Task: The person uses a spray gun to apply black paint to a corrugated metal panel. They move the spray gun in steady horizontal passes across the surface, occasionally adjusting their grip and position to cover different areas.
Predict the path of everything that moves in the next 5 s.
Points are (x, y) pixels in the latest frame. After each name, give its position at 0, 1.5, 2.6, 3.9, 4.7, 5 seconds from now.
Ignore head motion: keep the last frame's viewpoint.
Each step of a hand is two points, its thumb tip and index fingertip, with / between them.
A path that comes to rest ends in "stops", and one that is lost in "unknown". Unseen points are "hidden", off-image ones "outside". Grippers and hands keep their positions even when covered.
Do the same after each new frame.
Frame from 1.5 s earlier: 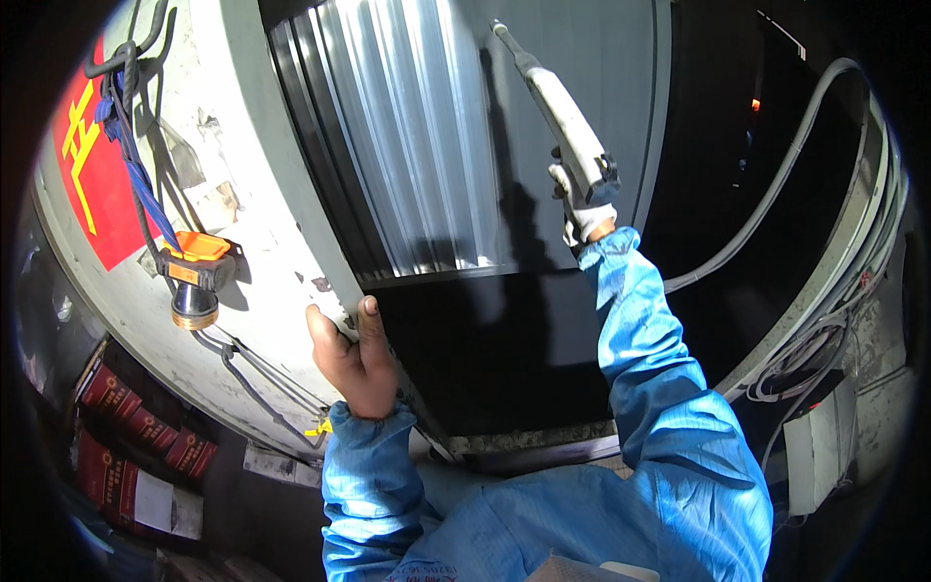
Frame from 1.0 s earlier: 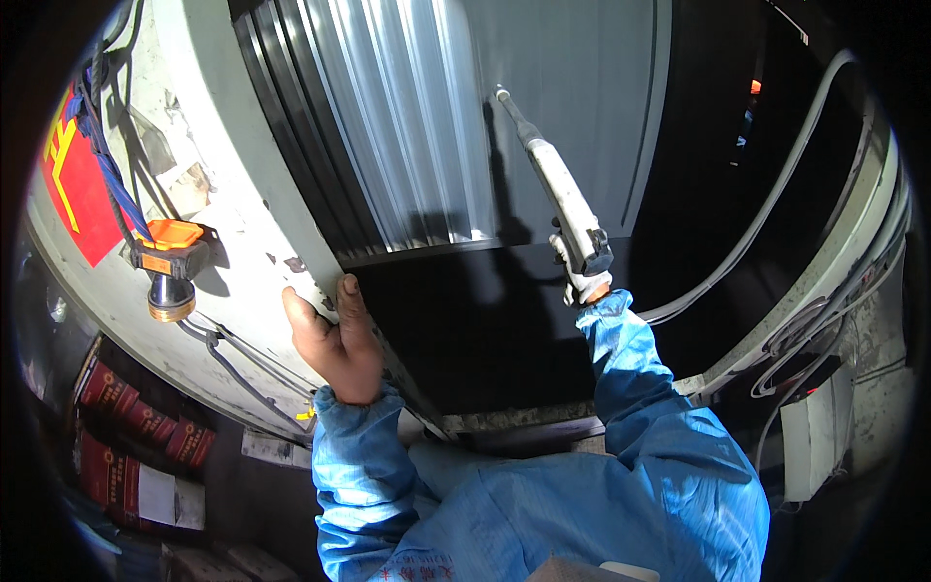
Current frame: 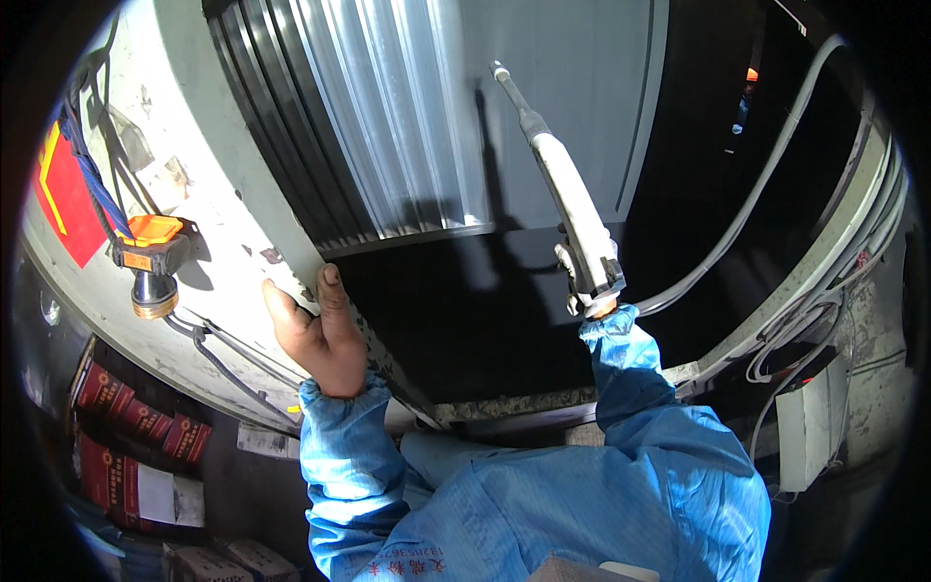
white spray gun with hose: (569, 195) (542, 299) (530, 275) (515, 265) (527, 227) (529, 209)
left hand: (329, 268)/(306, 261) (325, 276)/(296, 257) (322, 269)/(285, 254) (322, 274)/(279, 253) (330, 270)/(313, 256) (329, 270)/(318, 262)
right hand: (557, 246)/(568, 236) (547, 323)/(559, 314) (540, 296)/(548, 292) (524, 285)/(533, 285) (536, 258)/(548, 257) (539, 244)/(550, 241)

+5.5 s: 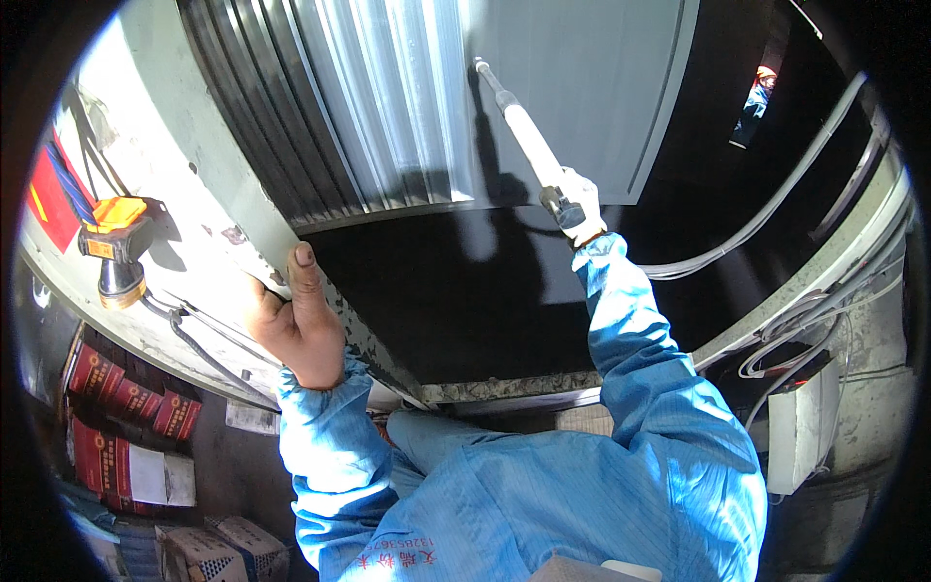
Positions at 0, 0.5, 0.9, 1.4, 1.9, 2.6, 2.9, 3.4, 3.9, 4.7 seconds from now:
white spray gun with hose: (534, 147) (535, 109) (533, 72) (529, 19) outside outside (570, 41) (570, 137) (555, 207) (515, 305)
left hand: (302, 249)/(301, 252) (304, 251)/(279, 240) (304, 254)/(250, 240) (305, 249)/(267, 231) (306, 244)/(283, 243) (308, 249)/(278, 231) (307, 248)/(277, 235) (302, 248)/(272, 236) (300, 245)/(266, 237) (318, 303)/(270, 291)
right hand: (546, 190)/(553, 181) (543, 156)/(549, 146) (542, 119)/(545, 112) (533, 59)/(544, 56) outside (539, 17)/(546, 5) (547, 86)/(555, 72) (557, 188)/(562, 171) (546, 247)/(553, 237) (519, 342)/(525, 333)

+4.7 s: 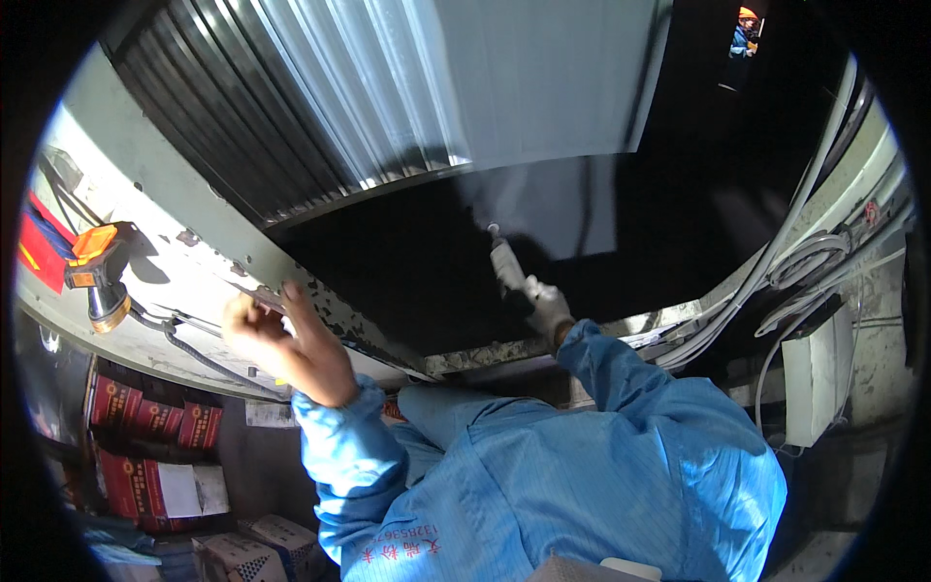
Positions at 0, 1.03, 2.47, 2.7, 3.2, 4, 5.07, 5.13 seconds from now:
white spray gun with hose: (508, 265) (431, 358) (471, 236) outside outside outside outside outside
left hand: (290, 291)/(246, 288) (462, 397)/(448, 373) (430, 447)/(417, 445) (437, 444)/(419, 433) (434, 446)/(419, 444) stops
right hand: (516, 303)/(522, 292) (451, 411)/(440, 392) (496, 280)/(493, 252) (545, 60)/(559, 45) outside outside outside outside

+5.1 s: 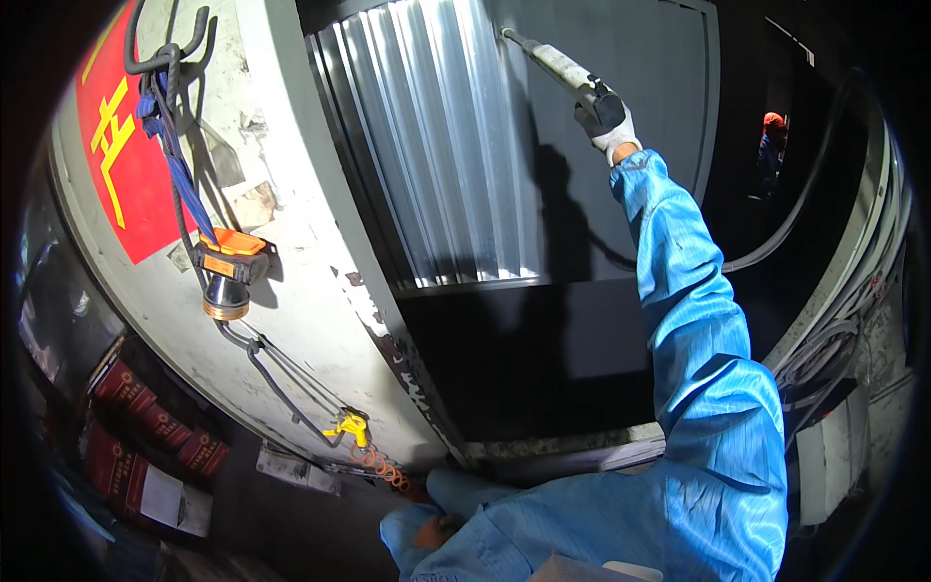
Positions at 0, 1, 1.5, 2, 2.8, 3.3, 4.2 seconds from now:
white spray gun with hose: (567, 70) (582, 165) (582, 199) (579, 238) (572, 283) (568, 302) (566, 328)
right hand: (576, 110)/(581, 98) (593, 201)/(596, 191) (594, 234)/(598, 226) (590, 267)/(596, 264) (586, 313)/(591, 303) (580, 324)/(588, 322) (579, 346)/(589, 342)

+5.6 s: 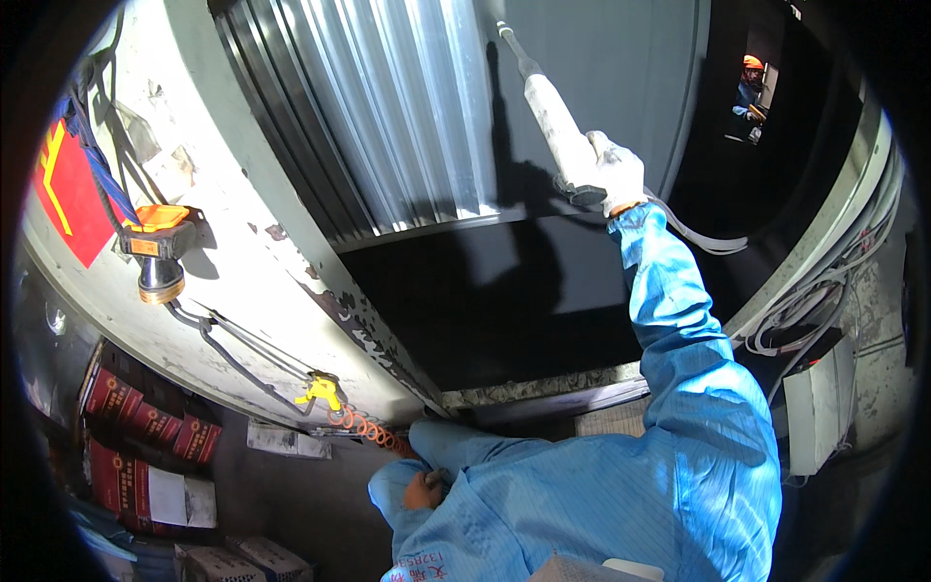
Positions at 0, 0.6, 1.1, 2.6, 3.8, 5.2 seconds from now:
white spray gun with hose: (557, 128) (553, 21) outside (542, 92) (540, 192) (531, 265)
right hand: (582, 155)/(591, 141) (581, 46)/(583, 32) outside (558, 131)/(559, 120) (560, 229)/(563, 218) (545, 277)/(554, 276)

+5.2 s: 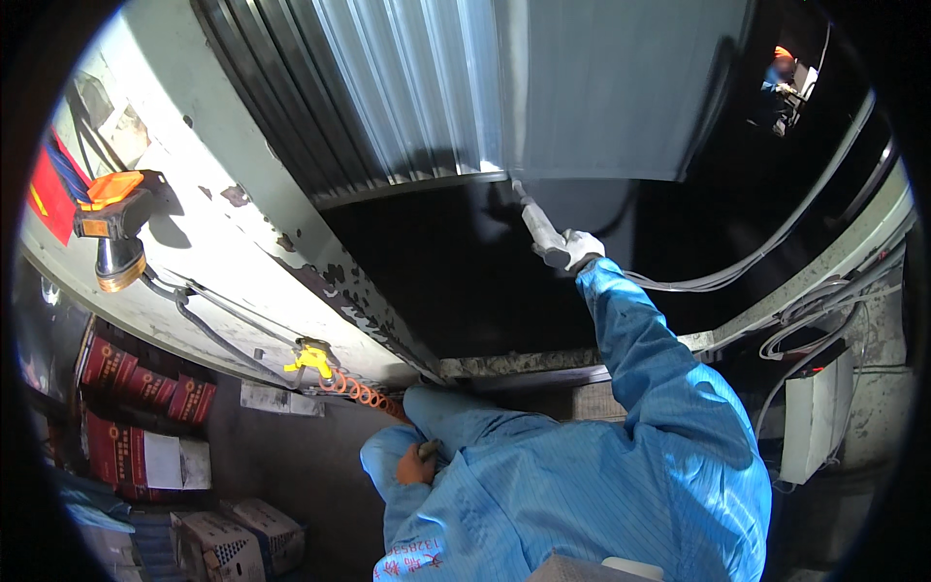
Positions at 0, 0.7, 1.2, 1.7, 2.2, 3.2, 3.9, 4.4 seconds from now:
white spray gun with hose: (541, 228) (562, 218) (577, 162) (579, 91) (581, 5) (569, 248) outside outside
right hand: (555, 242)/(564, 241) (595, 233)/(594, 231) (616, 186)/(614, 181) (624, 119)/(622, 111) (628, 34)/(622, 24) (587, 254)/(599, 253) outside outside

